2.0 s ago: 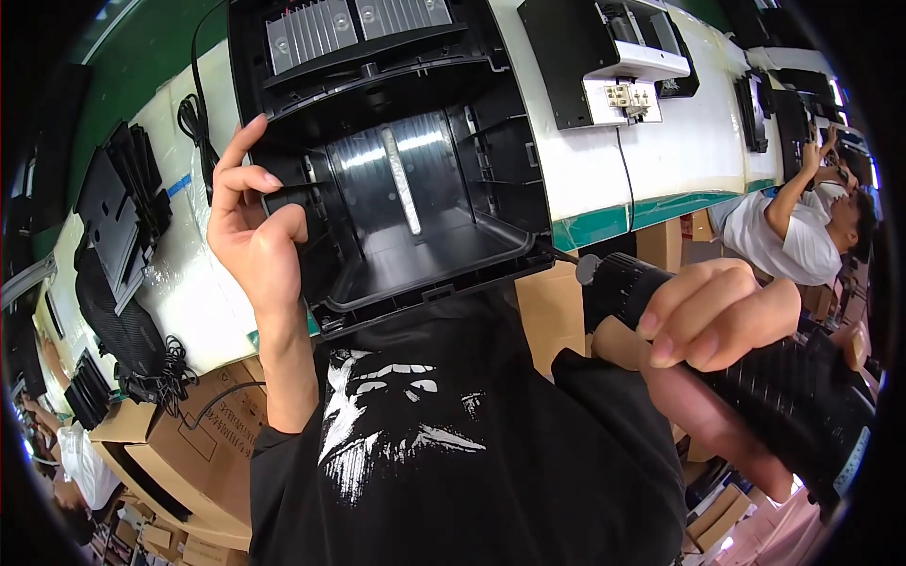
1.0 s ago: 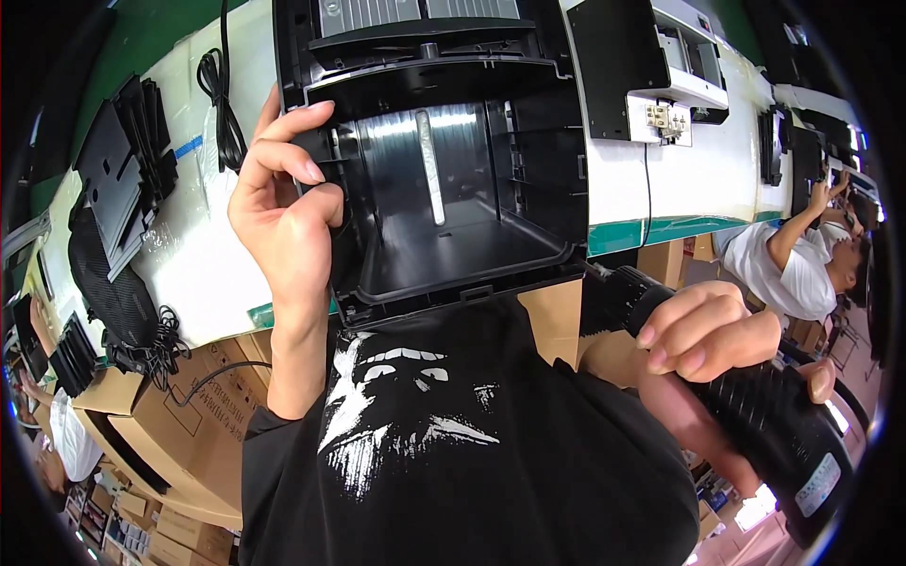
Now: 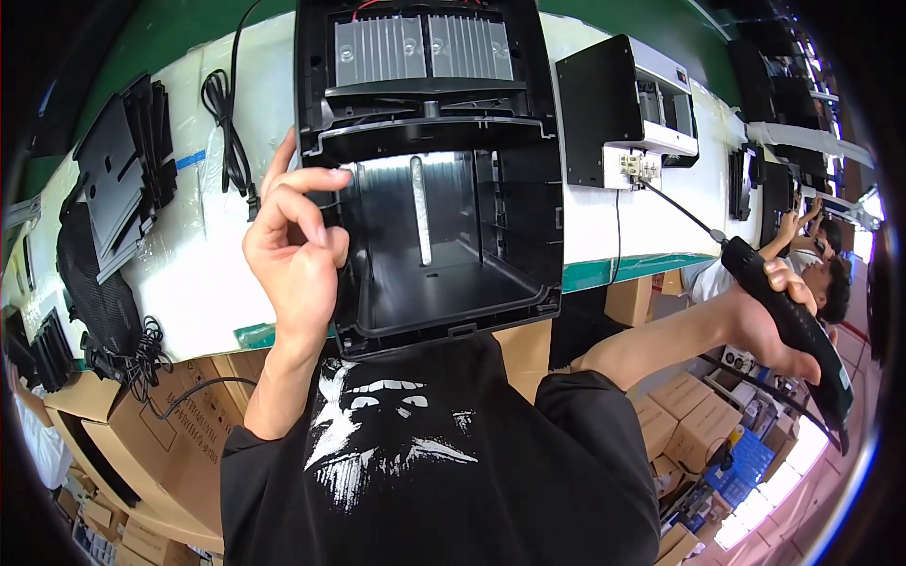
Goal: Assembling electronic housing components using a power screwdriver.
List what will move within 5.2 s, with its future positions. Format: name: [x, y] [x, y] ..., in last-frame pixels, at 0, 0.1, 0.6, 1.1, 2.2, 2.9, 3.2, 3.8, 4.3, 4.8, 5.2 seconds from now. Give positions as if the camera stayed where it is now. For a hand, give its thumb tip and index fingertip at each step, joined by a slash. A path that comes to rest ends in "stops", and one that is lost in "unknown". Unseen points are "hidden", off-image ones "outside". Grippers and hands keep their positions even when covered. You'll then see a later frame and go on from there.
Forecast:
black plastic housing with heat sinks: [429, 163] [427, 162] [431, 168] [428, 172] [433, 158] [429, 161] [428, 143] [433, 137] [401, 172] [393, 157] [393, 157]
black power screwdriver: [779, 304] [780, 292] [780, 125] [841, 373] [499, 520] [451, 501] [447, 478] [438, 485] [781, 340] [659, 211] [636, 200]
bundled black power cord: [225, 125] [225, 125] [225, 125] [225, 125] [225, 125] [225, 125] [225, 125] [225, 125] [225, 125] [225, 125] [240, 151]
left hand: [330, 231]/[310, 239] [328, 235]/[309, 244] [340, 238]/[315, 253] [358, 237]/[338, 248] [368, 228]/[350, 236] [365, 230]/[345, 241] [372, 226]/[356, 249] [371, 227]/[357, 247] [314, 243]/[311, 252] [265, 222]/[257, 195] [249, 193]/[253, 130]
right hand: [799, 394]/[799, 293] [808, 371]/[797, 273] [826, 119]/[776, 97] unknown

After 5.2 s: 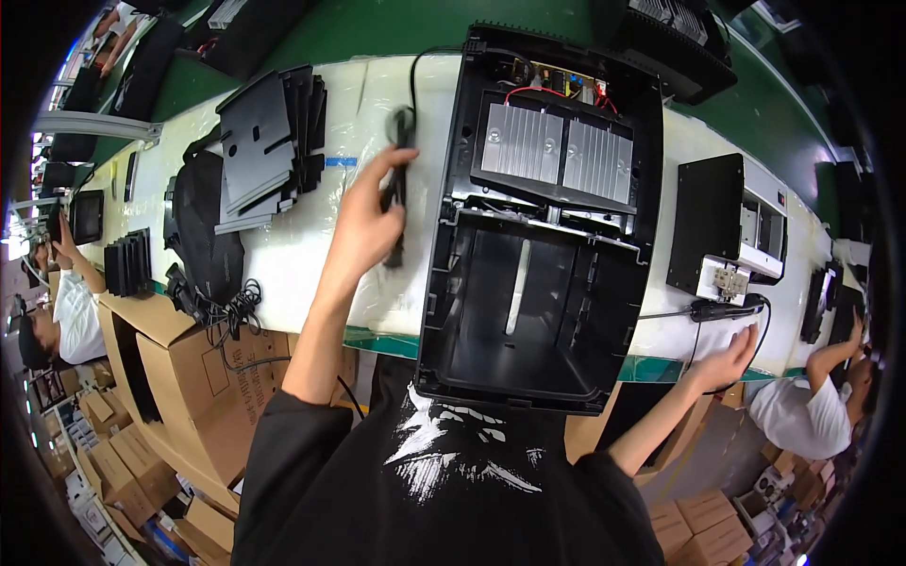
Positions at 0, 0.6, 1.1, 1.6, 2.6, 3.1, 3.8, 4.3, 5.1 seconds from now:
black plastic housing with heat sinks: [541, 229] [573, 156] outside outside outside outside stops
bundled black power cord: [398, 170] hidden hidden outside outside stops
left hand: [396, 210]/[414, 155] [468, 237]/[487, 168] outside outside outside [472, 120]/[495, 96] [471, 164]/[488, 131] [469, 164]/[486, 131] [463, 161]/[479, 127]
right hand: [747, 335]/[749, 323] [759, 503]/[791, 345] [469, 271]/[476, 244] [465, 270]/[467, 249] [463, 271]/[465, 248] [470, 264]/[477, 240] [511, 172]/[509, 162] stops

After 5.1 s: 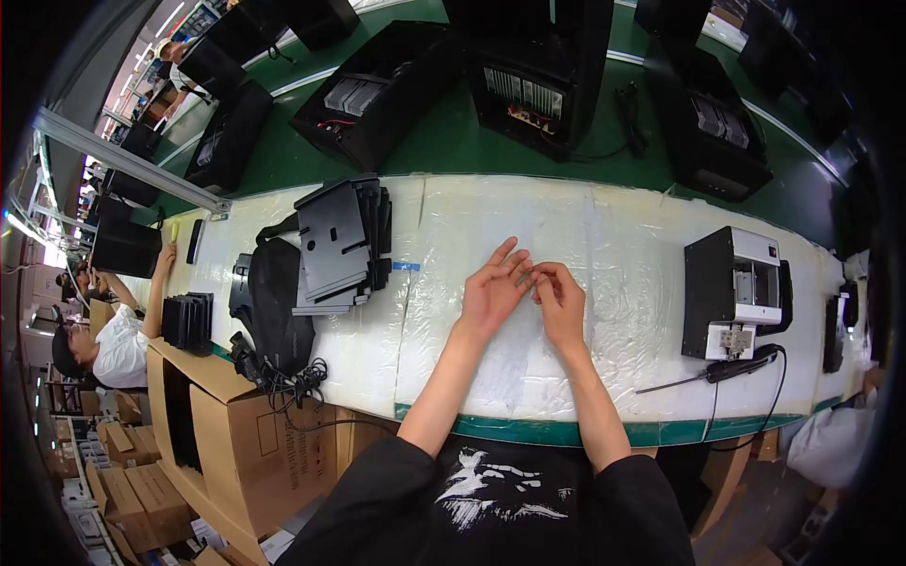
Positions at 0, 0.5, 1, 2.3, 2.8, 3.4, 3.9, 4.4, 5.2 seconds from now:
right hand: [542, 276]/[537, 271] [541, 276]/[537, 272] [541, 275]/[537, 271] [531, 283]/[532, 279] [528, 286]/[531, 279] [526, 289]/[530, 280] [527, 288]/[531, 279] [527, 288]/[530, 278] [546, 281]/[547, 264]

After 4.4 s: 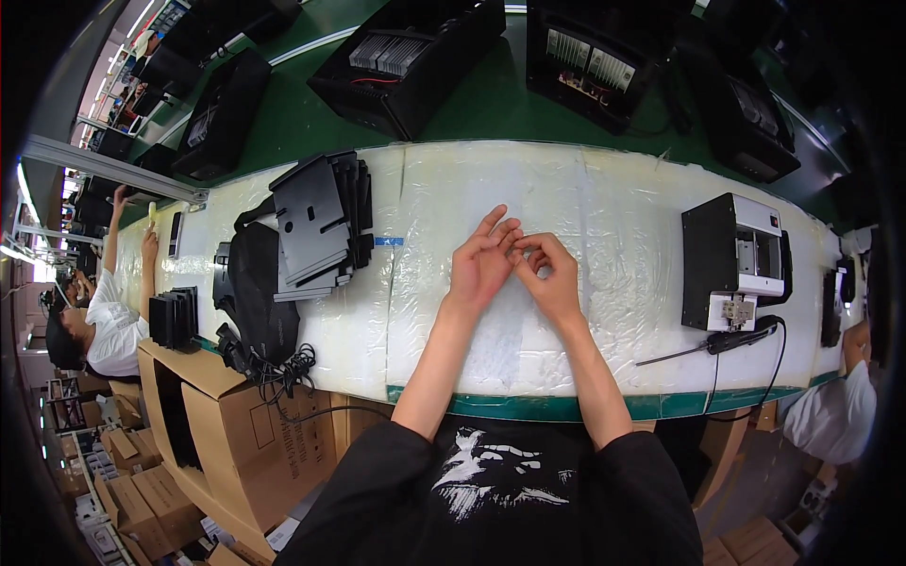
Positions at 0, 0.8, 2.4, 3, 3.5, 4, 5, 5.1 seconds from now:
left hand: [491, 239]/[502, 207] [492, 239]/[502, 207] [518, 240]/[520, 216] [523, 243]/[517, 220] [524, 243]/[516, 220] [513, 249]/[509, 231] [526, 348]/[545, 299] [527, 348]/[546, 298]
right hand: [518, 258]/[521, 248] [538, 250]/[538, 232] [554, 246]/[548, 216] [544, 259]/[541, 224] [541, 262]/[536, 226] [552, 279]/[540, 224] [672, 430]/[622, 296] [670, 437]/[625, 299]

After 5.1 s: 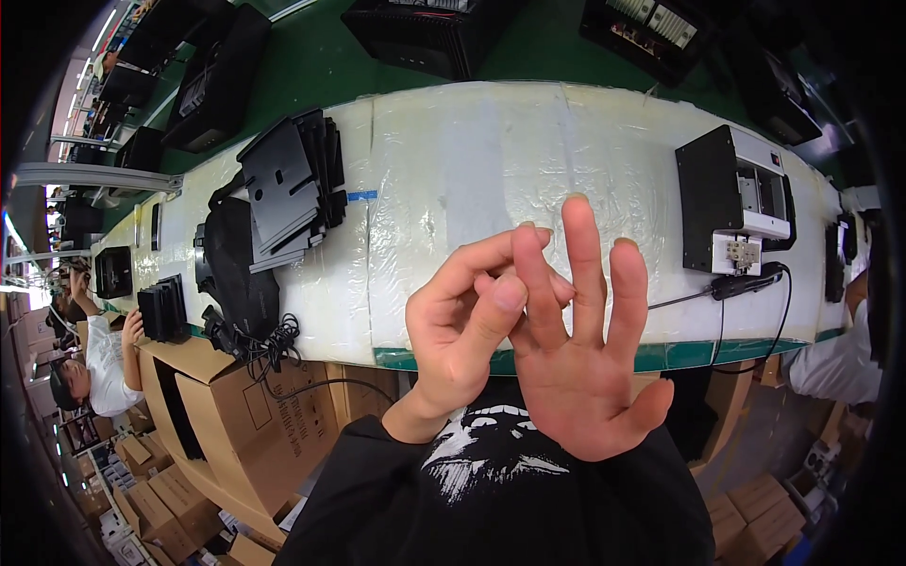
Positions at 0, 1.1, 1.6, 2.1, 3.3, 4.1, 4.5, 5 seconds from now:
left hand: [508, 287]/[529, 229] [523, 297]/[515, 219] [522, 294]/[486, 226] [517, 303]/[496, 225] [518, 194]/[507, 182] [502, 193]/[495, 179] stops
right hand: [689, 391]/[622, 221] [634, 473]/[602, 260] [637, 465]/[583, 261] [700, 397]/[615, 220] [539, 183]/[520, 171] [524, 182]/[508, 175] unknown

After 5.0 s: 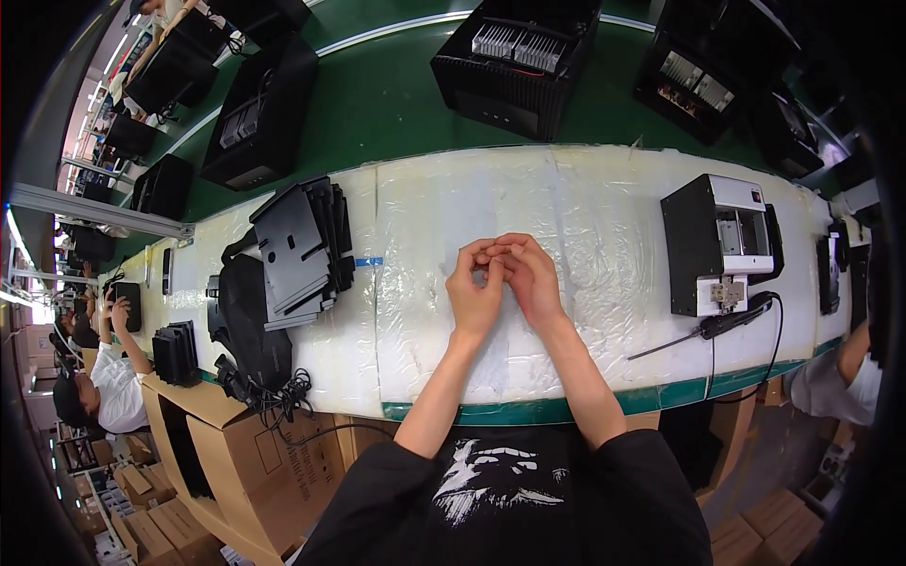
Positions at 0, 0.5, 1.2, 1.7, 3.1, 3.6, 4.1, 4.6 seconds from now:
left hand: [496, 257]/[491, 243] [501, 255]/[487, 231] [499, 257]/[483, 227] [492, 257]/[483, 230] stops
right hand: [517, 247]/[502, 240] [519, 246]/[507, 233] [511, 251]/[505, 233] [509, 251]/[507, 235] [504, 256]/[508, 233] stops

